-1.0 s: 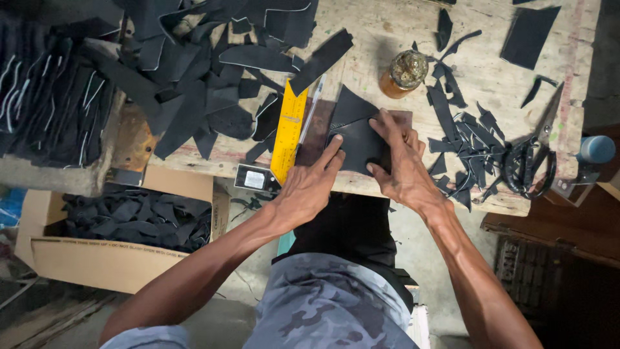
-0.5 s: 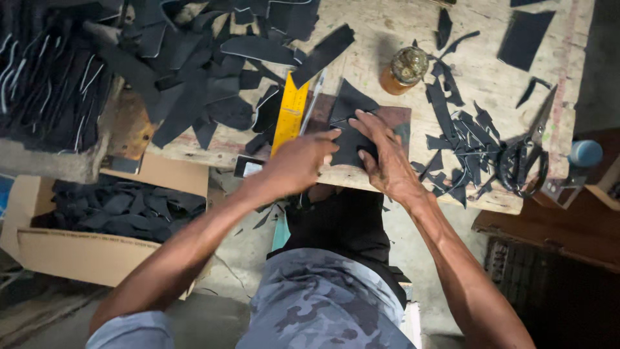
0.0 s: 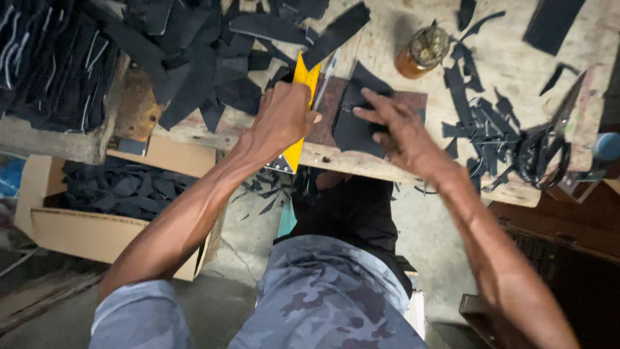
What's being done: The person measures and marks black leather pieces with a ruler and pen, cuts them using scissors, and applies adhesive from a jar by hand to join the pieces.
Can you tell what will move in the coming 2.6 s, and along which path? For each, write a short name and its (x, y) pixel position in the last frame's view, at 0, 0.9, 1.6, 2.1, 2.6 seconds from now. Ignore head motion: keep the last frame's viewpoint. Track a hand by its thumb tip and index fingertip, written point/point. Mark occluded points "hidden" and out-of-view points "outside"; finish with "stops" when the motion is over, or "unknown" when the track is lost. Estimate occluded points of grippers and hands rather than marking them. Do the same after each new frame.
clear ballpoint pen: (324, 83) (315, 63) (342, 107) (340, 114) (354, 104)
left hand: (317, 116)/(301, 109) (307, 104)/(302, 96) (345, 124)/(334, 136) (344, 129)/(333, 135) (349, 129)/(337, 125)
right hand: (376, 140)/(364, 93) (360, 153)/(376, 98) (364, 151)/(376, 99) (392, 147)/(373, 97) (376, 155)/(384, 106)

